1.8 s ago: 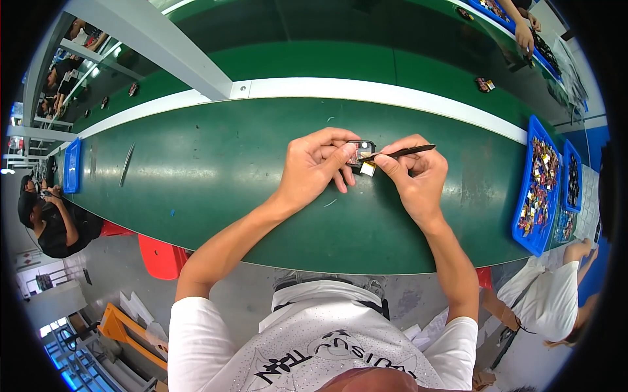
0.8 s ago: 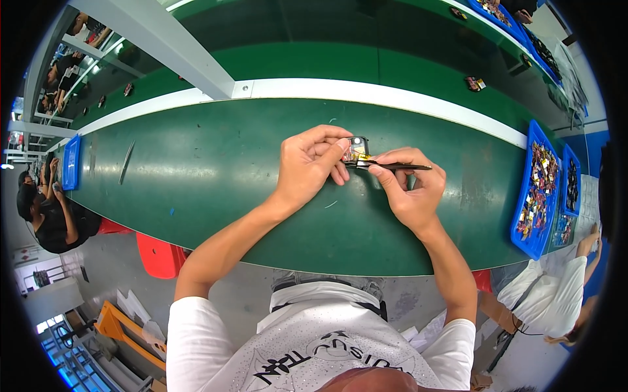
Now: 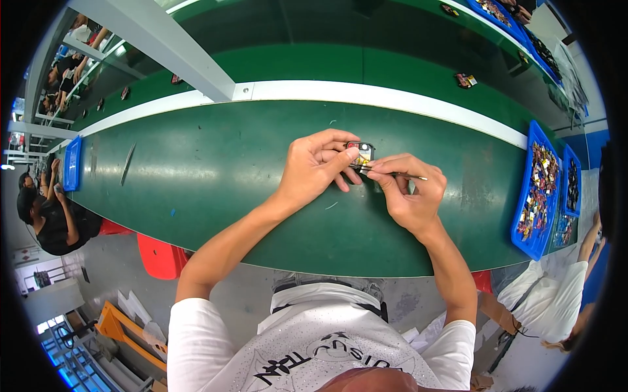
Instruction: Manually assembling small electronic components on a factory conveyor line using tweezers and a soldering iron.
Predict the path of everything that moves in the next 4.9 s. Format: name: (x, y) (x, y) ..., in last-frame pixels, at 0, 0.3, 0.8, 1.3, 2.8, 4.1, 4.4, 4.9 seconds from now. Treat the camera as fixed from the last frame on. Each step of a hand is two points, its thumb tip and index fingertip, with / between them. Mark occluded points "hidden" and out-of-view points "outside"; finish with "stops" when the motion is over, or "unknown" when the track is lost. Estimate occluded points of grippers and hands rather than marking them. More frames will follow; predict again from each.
black tweezers: (394, 173) (392, 179) (386, 176) (391, 156) (389, 158) (393, 150) (401, 149) (399, 151)
small black electronic module with battery: (360, 157) (359, 156) (359, 156) (318, 48) (256, 47) stops
small black electronic module with battery: (465, 80) (465, 80) (465, 80) (465, 80) (465, 80) (346, 117) (357, 144) (361, 147)
left hand: (353, 149)/(360, 141) (356, 153)/(358, 142) (352, 151)/(353, 142) (316, 44)/(305, 34) (469, 312)/(487, 306) (335, 115)/(337, 108) (349, 144)/(350, 133) (350, 146)/(353, 136)
right hand: (375, 169)/(379, 168) (373, 171)/(375, 172) (367, 171)/(372, 171) (376, 153)/(384, 150) stops

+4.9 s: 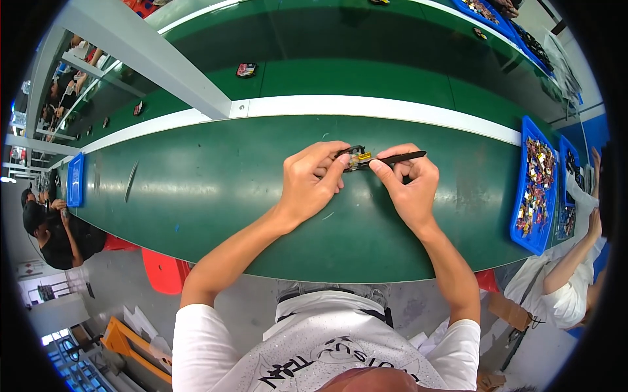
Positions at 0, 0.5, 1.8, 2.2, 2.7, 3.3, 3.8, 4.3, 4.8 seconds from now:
black tweezers: (392, 159) (393, 157) (394, 168) (393, 172) (393, 170) (391, 179) (388, 185) stops
right hand: (374, 162)/(381, 158) (377, 163)/(382, 158) (374, 170)/(379, 165) (371, 173)/(378, 169) (371, 172)/(379, 165) (370, 176)/(375, 173) (367, 177)/(371, 178) stops

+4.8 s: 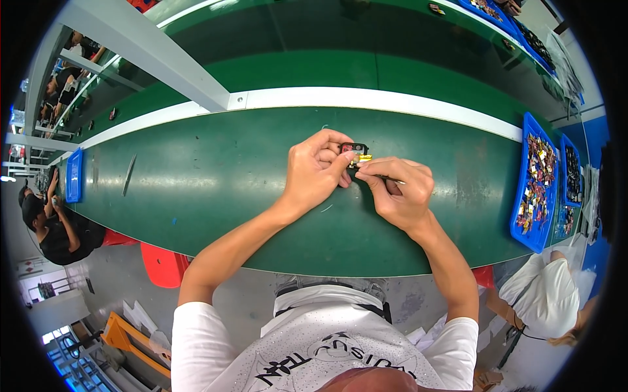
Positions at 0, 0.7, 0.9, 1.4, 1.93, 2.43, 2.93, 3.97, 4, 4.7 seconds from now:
black tweezers: (386, 177) (391, 145) (400, 141) (443, 115) (467, 104) (465, 117) (456, 116) hidden hidden hidden
small black electronic module with battery: (354, 156) (314, 55) (303, 55) (303, 55) (303, 55) (303, 55) (303, 55) hidden hidden hidden
left hand: (351, 153)/(351, 145) (301, 52)/(287, 39) (287, 85)/(283, 68) (304, 93)/(303, 85) (288, 115)/(288, 109) (286, 115)/(282, 114) (282, 115)/(278, 118) (276, 146)/(286, 134) (273, 145)/(282, 133) (271, 135)/(280, 121)
right hand: (365, 170)/(367, 171) (375, 143)/(383, 136) (383, 141)/(391, 134) (423, 109)/(430, 104) (449, 94)/(452, 92) (451, 107)/(459, 108) (442, 108)/(449, 108) (368, 115)/(377, 112) (365, 116)/(375, 113) (341, 108)/(355, 100)

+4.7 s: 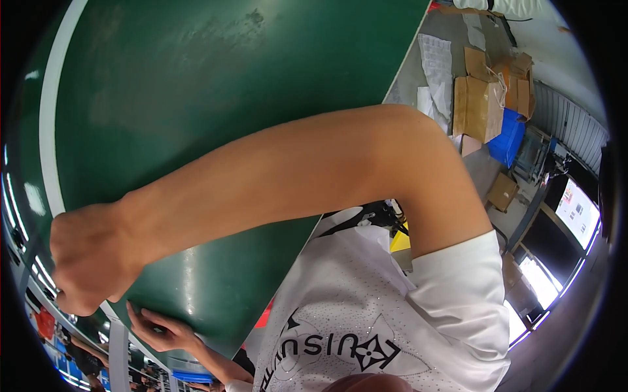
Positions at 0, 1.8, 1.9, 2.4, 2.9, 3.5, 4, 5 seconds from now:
left hand: (139, 311)/(126, 302) (132, 302)/(121, 295) (133, 302)/(122, 295) (135, 305)/(122, 298) (136, 304)/(125, 296) (136, 306)/(124, 298) (131, 309)/(119, 301) (125, 312)/(112, 305)
right hand: (99, 292)/(86, 279) (91, 273)/(86, 261) (91, 273)/(87, 261) (95, 271)/(95, 261) (94, 269)/(89, 264) (95, 272)/(92, 267) (90, 282)/(84, 277) unknown

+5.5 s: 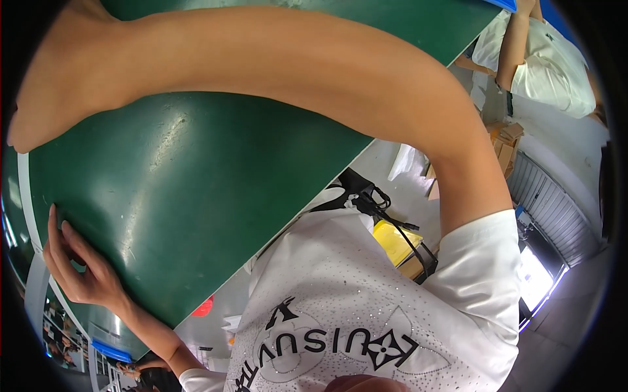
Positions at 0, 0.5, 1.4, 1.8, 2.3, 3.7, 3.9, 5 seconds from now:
black tweezers: hidden (35, 84) (85, 22) (88, 29) (95, 19) (127, 172) (123, 171) (117, 172)
left hand: (60, 220)/(50, 203) (75, 213)/(64, 195) (103, 187)/(83, 169) (119, 168)/(97, 146) (115, 165)/(93, 145) (123, 184)/(105, 181) (121, 184)/(105, 186) (111, 190)/(95, 195)

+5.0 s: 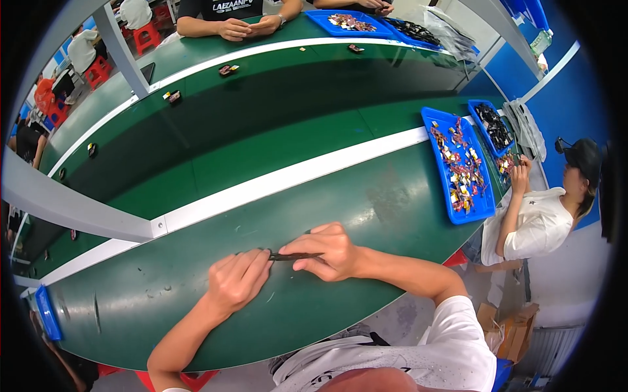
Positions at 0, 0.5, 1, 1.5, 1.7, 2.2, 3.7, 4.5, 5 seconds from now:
black tweezers: (292, 256) (296, 248) (296, 242) (283, 243) (278, 244) (274, 242) (301, 227) (289, 239) (280, 231)
left hand: (264, 261)/(264, 254) (265, 259)/(266, 253) (271, 258)/(269, 250) (243, 250)/(251, 247) (237, 249)/(245, 248) (237, 247)/(242, 244) (268, 242)/(266, 242) (258, 251)/(262, 243) (249, 243)/(251, 241)
right hand: (290, 266)/(287, 251) (295, 251)/(291, 238) (301, 237)/(296, 229) (291, 240)/(293, 239) (285, 245)/(287, 243) (281, 244)/(285, 242) (316, 215)/(306, 205) (305, 227)/(297, 216) (301, 219)/(296, 209)

